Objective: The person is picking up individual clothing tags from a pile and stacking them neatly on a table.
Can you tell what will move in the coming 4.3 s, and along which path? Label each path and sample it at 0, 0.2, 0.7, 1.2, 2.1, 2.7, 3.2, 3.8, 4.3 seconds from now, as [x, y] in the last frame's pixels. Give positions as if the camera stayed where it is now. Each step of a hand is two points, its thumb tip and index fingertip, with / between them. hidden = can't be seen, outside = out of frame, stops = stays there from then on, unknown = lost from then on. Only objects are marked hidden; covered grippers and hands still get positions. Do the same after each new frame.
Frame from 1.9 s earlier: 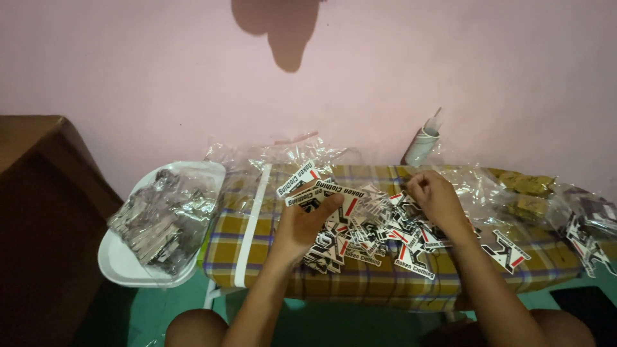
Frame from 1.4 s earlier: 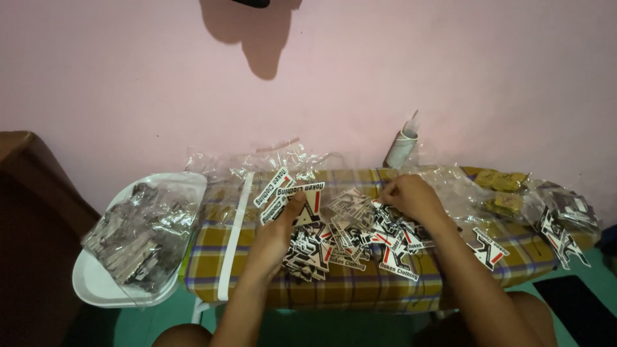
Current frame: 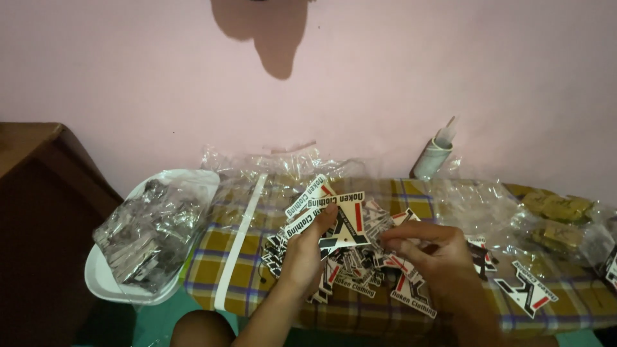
stack of printed clothing tags: [333, 216] [335, 220] [329, 215] [327, 214] [343, 226] [350, 230] [344, 229] [346, 227] [331, 224]
left hand: [333, 208]/[335, 224] [334, 211]/[345, 219] [332, 203]/[344, 229] [329, 203]/[331, 209] [348, 224]/[341, 207] [358, 229]/[369, 240] [360, 229]/[361, 215] [360, 224]/[361, 208] [345, 218]/[345, 199]
right hand: [388, 241]/[381, 238] [372, 252]/[367, 252] [375, 243]/[369, 240] [374, 246]/[364, 239] [367, 256]/[365, 263] [364, 255]/[361, 258] [369, 264]/[360, 263] [359, 251]/[351, 264] [344, 260]/[338, 256]

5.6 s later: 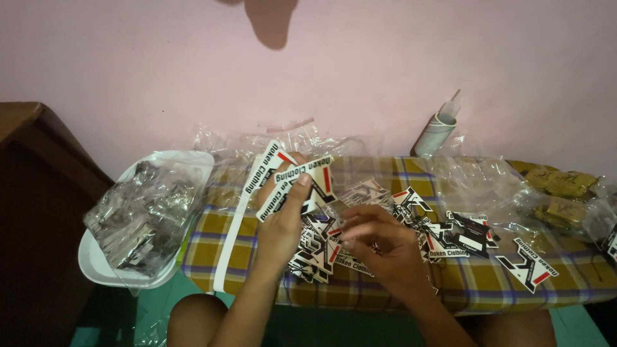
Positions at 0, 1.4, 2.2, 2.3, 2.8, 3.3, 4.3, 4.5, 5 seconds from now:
stack of printed clothing tags: [297, 183] [335, 212] [353, 236] [345, 233] [353, 226] [339, 209] [352, 218] [346, 220] [314, 191]
left hand: [305, 178]/[299, 172] [331, 205]/[348, 243] [353, 239]/[365, 253] [344, 234]/[365, 238] [344, 209]/[358, 243] [309, 204]/[336, 249] [363, 253]/[370, 199] [365, 250]/[372, 207] [353, 200]/[337, 183]
right hand: [345, 242]/[341, 239] [415, 206]/[413, 199] [373, 224]/[385, 199] [372, 226]/[378, 191] [365, 250]/[366, 201] [385, 237]/[388, 201] [373, 221]/[355, 233] [369, 232]/[343, 216] [382, 213]/[360, 190]

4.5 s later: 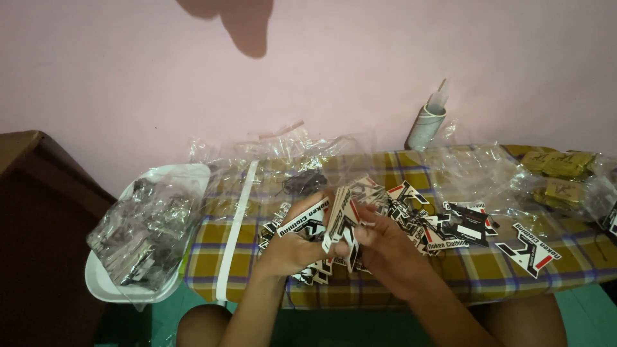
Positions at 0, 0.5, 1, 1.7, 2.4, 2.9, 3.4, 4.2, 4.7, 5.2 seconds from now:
stack of printed clothing tags: [333, 220] [299, 194] [297, 194] [294, 194] [324, 208] [326, 205] [285, 187] [310, 193] [293, 189] [302, 191]
left hand: [351, 248]/[357, 205] [336, 200]/[321, 183] [333, 193]/[329, 182] [325, 204]/[326, 187] [339, 224]/[310, 180] [343, 219]/[314, 227] [298, 184]/[300, 179] [322, 195]/[320, 216] [306, 189]/[318, 188] [315, 194]/[302, 221]
right hand: [356, 230]/[332, 216] [367, 210]/[347, 189] [344, 229]/[345, 222] [339, 245]/[351, 217] [328, 249]/[335, 197] [350, 229]/[342, 242] [327, 243]/[338, 217] [314, 232]/[345, 248] [308, 238]/[308, 236] [309, 234]/[333, 250]

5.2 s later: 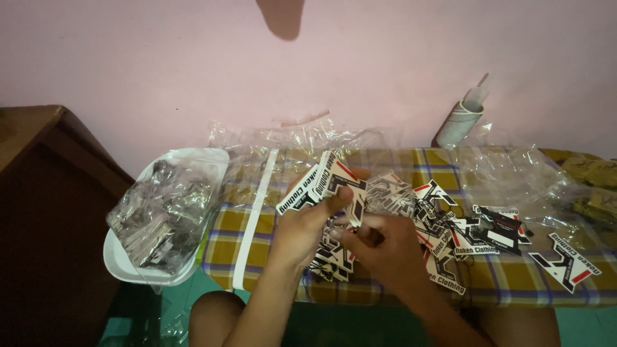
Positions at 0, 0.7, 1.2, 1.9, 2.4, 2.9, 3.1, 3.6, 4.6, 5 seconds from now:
stack of printed clothing tags: [333, 188] [349, 199] [350, 199] [371, 208] [368, 209] [353, 200] [316, 184] [327, 203] [367, 212] [375, 239]
left hand: [350, 193]/[330, 220] [372, 207]/[355, 169] [368, 203]/[355, 165] [389, 213]/[373, 176] [393, 218]/[380, 182] [375, 201]/[350, 166] [335, 184]/[317, 154] [334, 226]/[350, 176] [390, 231]/[373, 187] [398, 247]/[406, 213]
right hand: [336, 233]/[360, 251] [354, 228]/[363, 217] [357, 226]/[362, 228] [391, 207]/[380, 215] [391, 211]/[379, 219] [387, 216]/[382, 223] [374, 229]/[369, 237] [412, 218]/[413, 240] [389, 262]/[398, 202] [382, 274]/[379, 214]

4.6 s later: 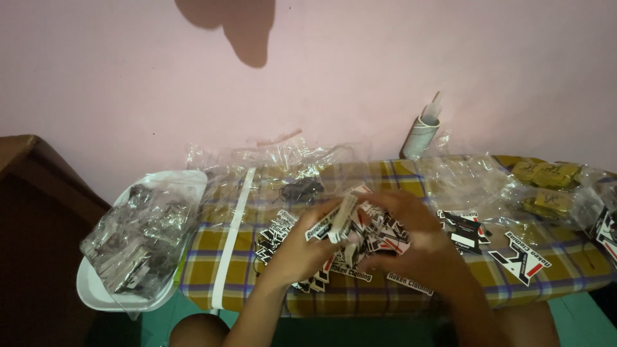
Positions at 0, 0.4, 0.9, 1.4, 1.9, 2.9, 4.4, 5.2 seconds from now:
stack of printed clothing tags: [337, 220] [346, 245] [307, 208] [278, 195] [284, 203] [320, 222] [322, 211] [327, 212]
left hand: [358, 236]/[343, 196] [367, 251]/[373, 219] [334, 209]/[334, 193] [302, 190]/[305, 176] [301, 204]/[312, 184] [341, 229]/[325, 167] [337, 218]/[328, 173] [343, 218]/[334, 174]
right hand: [360, 266]/[364, 208] [356, 278]/[347, 220] [352, 261]/[366, 207] [304, 332]/[292, 268] [295, 302]/[298, 240] [328, 270]/[336, 217] [321, 256]/[334, 188] [353, 233]/[336, 240]

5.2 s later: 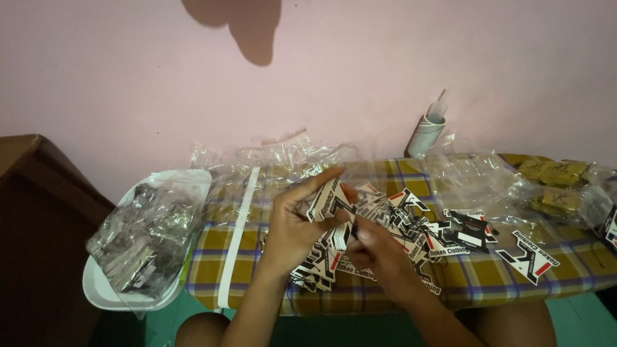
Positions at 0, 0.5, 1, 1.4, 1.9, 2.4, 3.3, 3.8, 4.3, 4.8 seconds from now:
stack of printed clothing tags: [334, 210] [327, 227] [324, 234] [323, 226] [335, 223] [356, 227] [367, 245] [378, 254] [373, 254] [375, 235]
left hand: [350, 216]/[341, 172] [341, 240]/[330, 190] [327, 252]/[331, 202] [332, 240]/[329, 193] [350, 233]/[346, 189] [356, 258]/[369, 194] [366, 250]/[389, 226] [375, 267]/[402, 235] [382, 264]/[404, 235] [385, 237]/[395, 221]
right hand: [359, 232]/[342, 238] [357, 241]/[353, 265] [349, 249]/[354, 271] [349, 242]/[339, 247] [355, 234]/[351, 245] [375, 230]/[365, 227] [379, 259]/[373, 246] [391, 271]/[380, 261] [398, 249]/[392, 249] [390, 238]/[388, 225]

